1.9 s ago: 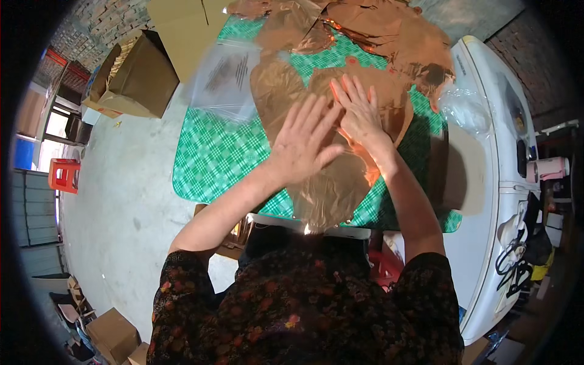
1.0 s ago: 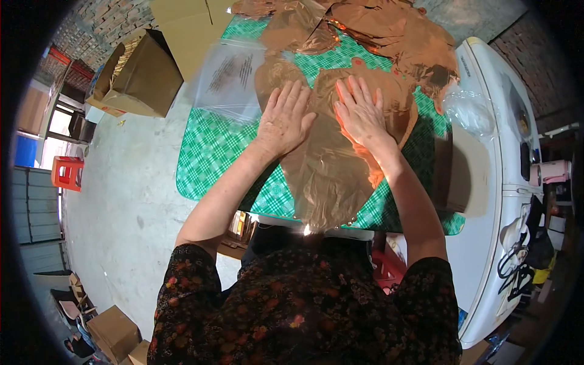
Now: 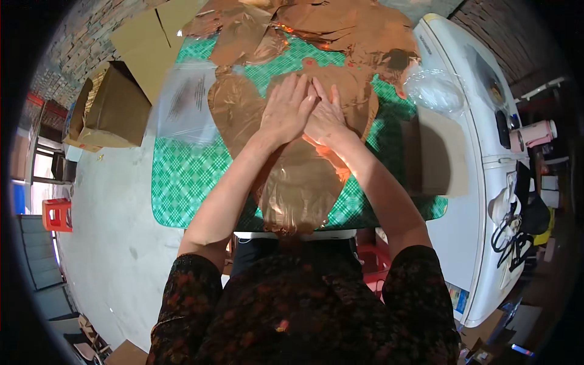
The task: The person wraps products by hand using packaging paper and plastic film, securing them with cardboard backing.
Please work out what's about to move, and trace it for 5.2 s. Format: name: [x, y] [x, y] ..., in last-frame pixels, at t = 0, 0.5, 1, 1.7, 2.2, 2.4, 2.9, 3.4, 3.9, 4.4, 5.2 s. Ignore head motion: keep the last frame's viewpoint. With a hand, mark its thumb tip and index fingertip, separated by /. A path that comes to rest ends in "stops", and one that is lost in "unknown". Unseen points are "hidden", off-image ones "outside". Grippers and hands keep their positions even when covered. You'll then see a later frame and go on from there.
left hand: [312, 100]/[302, 77] [321, 110]/[312, 83] [320, 110]/[309, 83] [321, 115]/[312, 86] [324, 118]/[321, 88] [317, 117]/[316, 87] [314, 122]/[319, 90] [313, 122]/[307, 87] [311, 122]/[310, 92] [291, 93]/[281, 61] [324, 85]/[320, 69]
right hand: [297, 110]/[298, 84] [358, 84]/[373, 73] [362, 86]/[371, 92] [339, 70]/[331, 75] [343, 87]/[345, 76] [327, 92]/[324, 75] [320, 94]/[318, 77] [314, 99]/[315, 77] unknown

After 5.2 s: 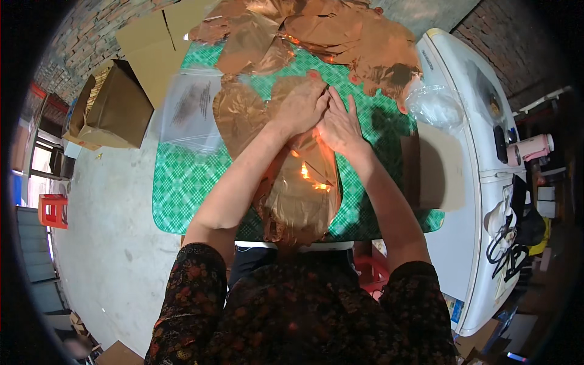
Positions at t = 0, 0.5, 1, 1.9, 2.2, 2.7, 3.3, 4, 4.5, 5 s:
copper foil balloon: [296, 160] [295, 160] [296, 160] [294, 161] [296, 161] [290, 168] [284, 160] [283, 156] stops
left hand: [327, 98]/[324, 81] [322, 101]/[322, 82] [321, 97]/[321, 80] [324, 94]/[321, 76] [326, 93]/[324, 74] [307, 137]/[310, 112] [303, 203]/[304, 178] [305, 206]/[305, 178] [301, 181]/[305, 157] [336, 175]/[332, 143]
right hand: [317, 115]/[319, 92] [318, 115]/[317, 93] [335, 141]/[334, 117] [323, 186]/[334, 150] [316, 200]/[340, 157] [315, 199]/[341, 160] [315, 198]/[331, 161] [308, 204]/[320, 166] [303, 206]/[314, 169] [301, 204]/[309, 170]

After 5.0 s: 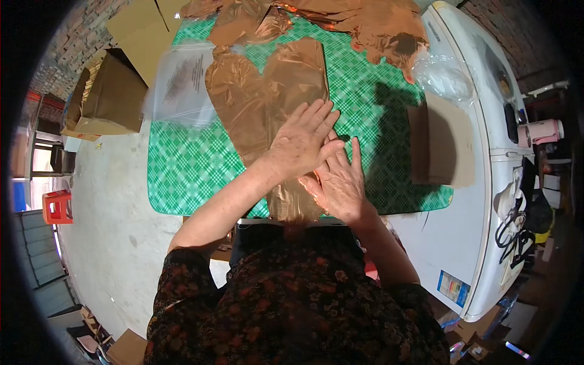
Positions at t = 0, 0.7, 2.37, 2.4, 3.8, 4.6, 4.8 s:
left hand: [340, 146]/[335, 113] [337, 109]/[321, 80] [324, 97]/[318, 71] [324, 97]/[318, 71] [326, 97]/[323, 68] [326, 97]/[321, 71] [327, 91]/[319, 67]
right hand: [303, 178]/[311, 141] [303, 178]/[311, 138] [336, 103]/[330, 94] [336, 101]/[330, 93] [328, 65]/[322, 51] [325, 69]/[317, 52] [326, 67]/[318, 53]

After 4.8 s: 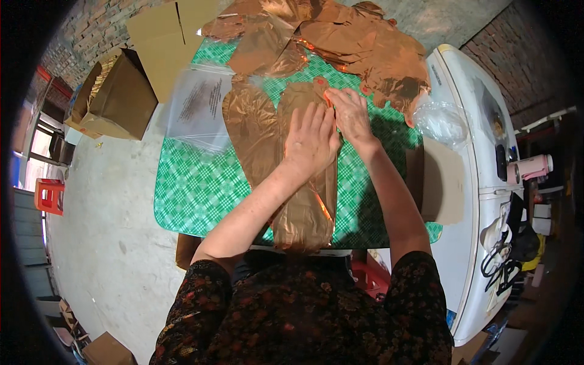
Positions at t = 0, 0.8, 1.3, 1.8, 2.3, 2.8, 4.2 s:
left hand: [334, 132]/[329, 107] [326, 125]/[320, 99] [325, 125]/[320, 100] [327, 126]/[323, 102] [325, 124]/[321, 101] [321, 117]/[315, 91] [280, 90]/[277, 104]
right hand: [334, 107]/[329, 93] [335, 100]/[328, 89] [330, 108]/[327, 92] [329, 91]/[328, 85] [330, 109]/[329, 96] [320, 115]/[326, 93] [296, 132]/[304, 106]

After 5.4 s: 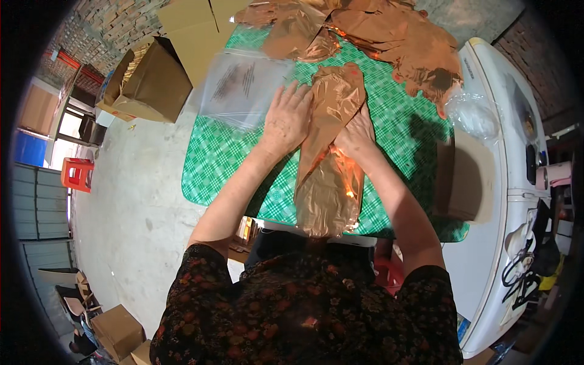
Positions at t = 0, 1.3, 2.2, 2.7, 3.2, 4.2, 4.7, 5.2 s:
left hand: [308, 111]/[310, 91] [326, 122]/[322, 94] [329, 128]/[322, 96] [331, 133]/[327, 97] [319, 195]/[332, 162] [339, 173]/[349, 142] stops
right hand: [323, 116]/[325, 89] [333, 114]/[335, 89] [327, 112]/[326, 86] [335, 106]/[331, 83] [333, 105]/[332, 82] [335, 91]/[330, 68] [321, 106]/[311, 86] [350, 79]/[352, 57]

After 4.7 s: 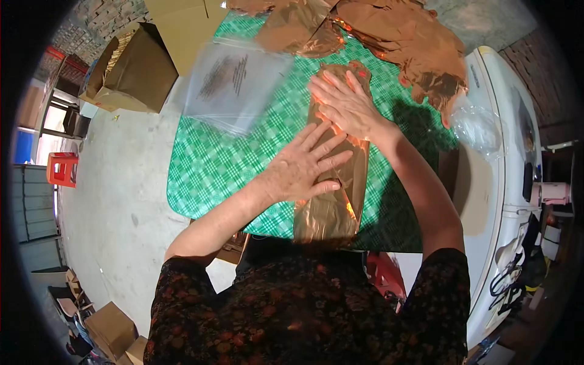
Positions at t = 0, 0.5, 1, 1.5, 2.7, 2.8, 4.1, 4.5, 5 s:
right hand: [321, 107]/[311, 84] [354, 79]/[358, 54] [362, 87]/[369, 86] [363, 85]/[370, 86] [355, 74]/[353, 59] [355, 75]/[353, 60] [355, 92]/[354, 80] stops

